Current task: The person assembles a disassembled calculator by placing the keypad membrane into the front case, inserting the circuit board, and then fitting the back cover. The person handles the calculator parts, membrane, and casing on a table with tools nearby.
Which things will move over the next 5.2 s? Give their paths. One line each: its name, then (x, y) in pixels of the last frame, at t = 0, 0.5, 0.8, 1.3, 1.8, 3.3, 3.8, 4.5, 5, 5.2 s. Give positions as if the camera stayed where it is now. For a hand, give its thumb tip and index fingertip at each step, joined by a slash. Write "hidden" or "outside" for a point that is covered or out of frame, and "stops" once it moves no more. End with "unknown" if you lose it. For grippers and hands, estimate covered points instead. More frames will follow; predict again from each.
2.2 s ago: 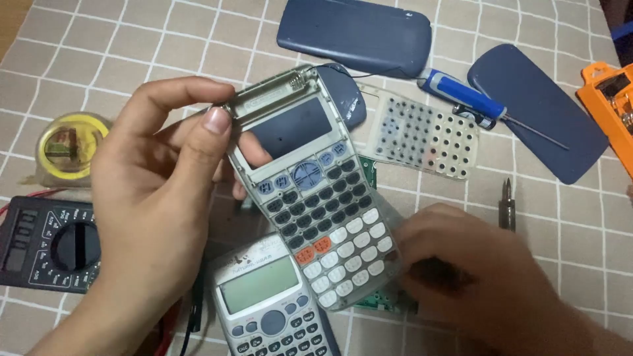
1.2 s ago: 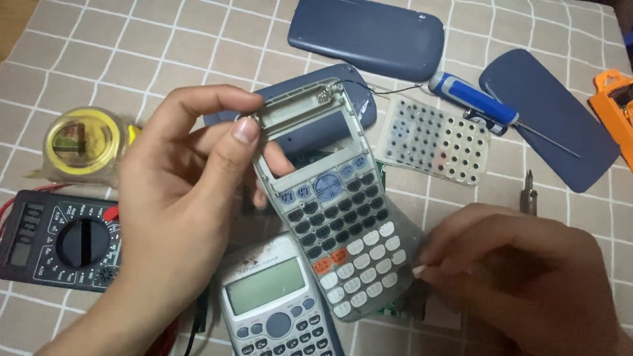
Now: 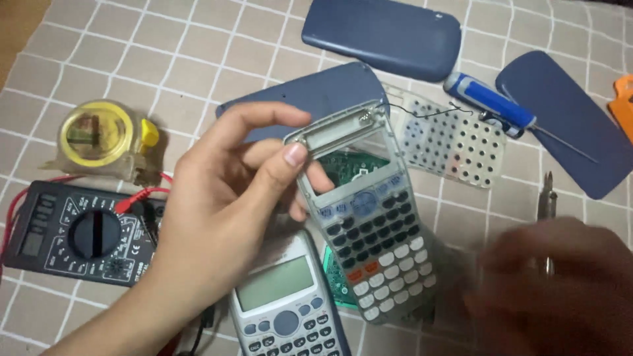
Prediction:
gray calculator front case with keys: (365, 212) (371, 223) (381, 236) (381, 232) (386, 238) (335, 126) (353, 128) (431, 236) (423, 221) (421, 218)
gray rubber keypad membrane: hidden hidden hidden hidden hidden (425, 256) (447, 257) (481, 218) (453, 230) (449, 227)
left hand: (302, 154)/(309, 125) (310, 173)/(331, 140) (323, 177)/(350, 151) (319, 175)/(340, 144) (323, 181)/(343, 150) (233, 110)/(228, 85) (260, 132)/(263, 90) (346, 217)/(349, 159) (344, 213)/(347, 158) (343, 209)/(353, 158)
right hand: (468, 334)/(474, 264) (444, 248)/(482, 182) (467, 222)/(488, 138) (455, 250)/(449, 220) (453, 270)/(440, 247) (442, 291)/(419, 213) (497, 285)/(470, 237) (574, 244)/(525, 209) (455, 340)/(443, 269) (465, 326)/(447, 274)

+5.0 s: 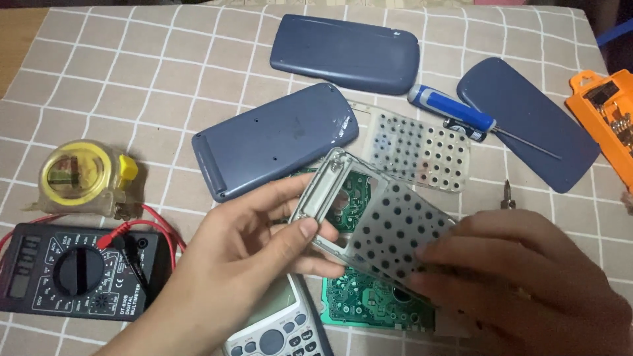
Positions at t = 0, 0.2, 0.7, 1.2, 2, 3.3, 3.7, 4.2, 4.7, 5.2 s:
gray calculator front case with keys: (391, 232) (387, 230) (386, 232) (385, 232) (387, 229) (386, 231) (387, 234) (384, 236) (396, 253) (400, 259)
gray rubber keypad membrane: (415, 240) (411, 238) (419, 237) (419, 236) (426, 237) (424, 246) (419, 254) (417, 264) (432, 292) (433, 310)
left hand: (313, 231)/(318, 177) (311, 228)/(323, 177) (312, 228)/(324, 174) (313, 230)/(328, 175) (317, 233)/(327, 172) (317, 235)/(327, 176) (317, 235)/(327, 176) (317, 235)/(332, 178) (325, 241)/(336, 181) (327, 254)/(338, 189)
right hand: (432, 345)/(414, 277) (439, 331)/(416, 282) (444, 355)/(432, 275) (447, 347)/(439, 260) (453, 284)/(443, 257) (438, 300)/(450, 285) (426, 309)/(449, 304) (422, 315)/(442, 308) (441, 260)/(434, 201) (457, 256)/(438, 238)

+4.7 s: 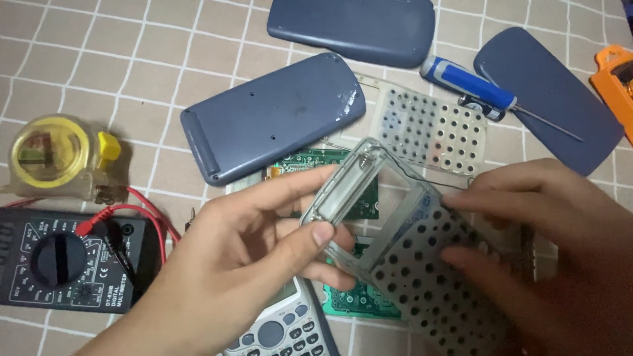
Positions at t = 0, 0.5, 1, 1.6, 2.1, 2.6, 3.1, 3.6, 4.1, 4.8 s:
gray calculator front case with keys: (408, 245) (412, 252) (414, 256) (418, 258) (418, 256) (422, 263) (414, 267) (394, 276) (387, 270) (388, 272)
gray rubber keypad membrane: (441, 285) (442, 304) (444, 302) (447, 297) (448, 294) (446, 298) (437, 307) (412, 314) (412, 307) (422, 326)
left hand: (328, 231)/(340, 164) (330, 245)/(342, 173) (332, 252)/(346, 179) (335, 255)/(351, 181) (336, 255)/(350, 178) (345, 274)/(360, 186) (343, 260)/(362, 179) (363, 304)/(364, 181) (342, 253)/(366, 189) (345, 256)/(361, 186)
right hand: (451, 250)/(447, 186) (470, 247)/(450, 227) (457, 248)/(426, 233) (460, 253)/(444, 214) (461, 251)/(444, 221) (456, 256)/(463, 231) (447, 259)/(451, 218) (436, 276)/(427, 227) (435, 277)/(437, 210) (420, 295)/(412, 278)

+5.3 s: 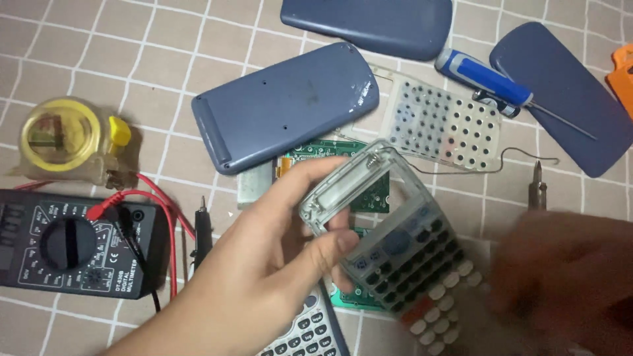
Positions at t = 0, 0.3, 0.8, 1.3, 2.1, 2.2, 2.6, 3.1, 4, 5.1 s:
gray calculator front case with keys: (400, 249) (398, 244) (400, 250) (404, 250) (401, 247) (401, 245) (400, 243) (404, 243) (387, 226) (370, 200)
gray rubber keypad membrane: (480, 297) (462, 240) (429, 256) (446, 264) (434, 301) (436, 292) (437, 293) (435, 284) (414, 261) (397, 228)
left hand: (353, 236)/(361, 170) (354, 234)/(360, 176) (357, 240)/(359, 159) (365, 245)/(365, 158) (365, 242)/(366, 163) (362, 242)/(364, 157) (365, 240)/(360, 155) (365, 247)/(368, 162) (347, 230)/(347, 143) (325, 202)/(314, 119)
right hand: (528, 330)/(523, 326) (515, 253)/(528, 167) (507, 253)/(497, 232) (488, 253)/(497, 234) (481, 308)/(473, 295) (469, 282)/(472, 273) (460, 263)/(473, 257) (461, 261)/(454, 218) (441, 290)/(444, 199) (453, 256)/(438, 209)

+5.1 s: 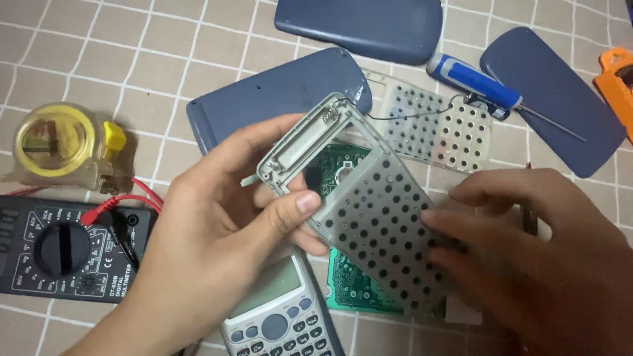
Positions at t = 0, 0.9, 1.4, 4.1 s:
gray calculator front case with keys: (363, 202) (367, 192) (378, 178) (367, 142)
gray rubber keypad membrane: (392, 229) (398, 219) (409, 196) (410, 137)
green circuit board with display: (364, 287) (364, 287) (364, 287) (555, 295)
left hand: (318, 205)/(307, 122) (311, 201)/(292, 107) (270, 155)/(301, 154) (280, 173)/(291, 137)
right hand: (447, 257)/(432, 211) (419, 324)/(442, 198) (446, 273)/(479, 159) (617, 225)/(554, 239)

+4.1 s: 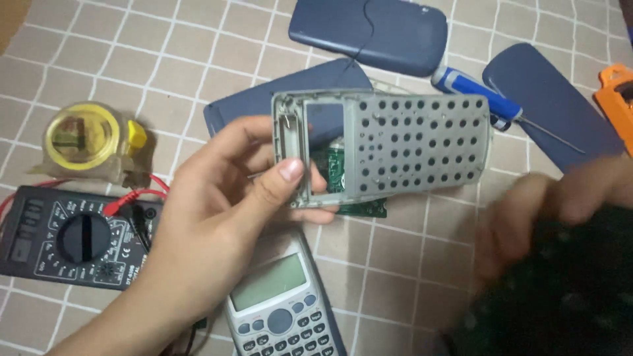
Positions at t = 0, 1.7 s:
gray calculator front case with keys: (379, 146) (405, 172)
gray rubber keypad membrane: (419, 142) (440, 153)
green circuit board with display: (554, 292) (522, 216)
left hand: (297, 173)/(307, 140) (339, 220)/(342, 165)
right hand: (613, 228)/(555, 242) (569, 208)/(587, 185)

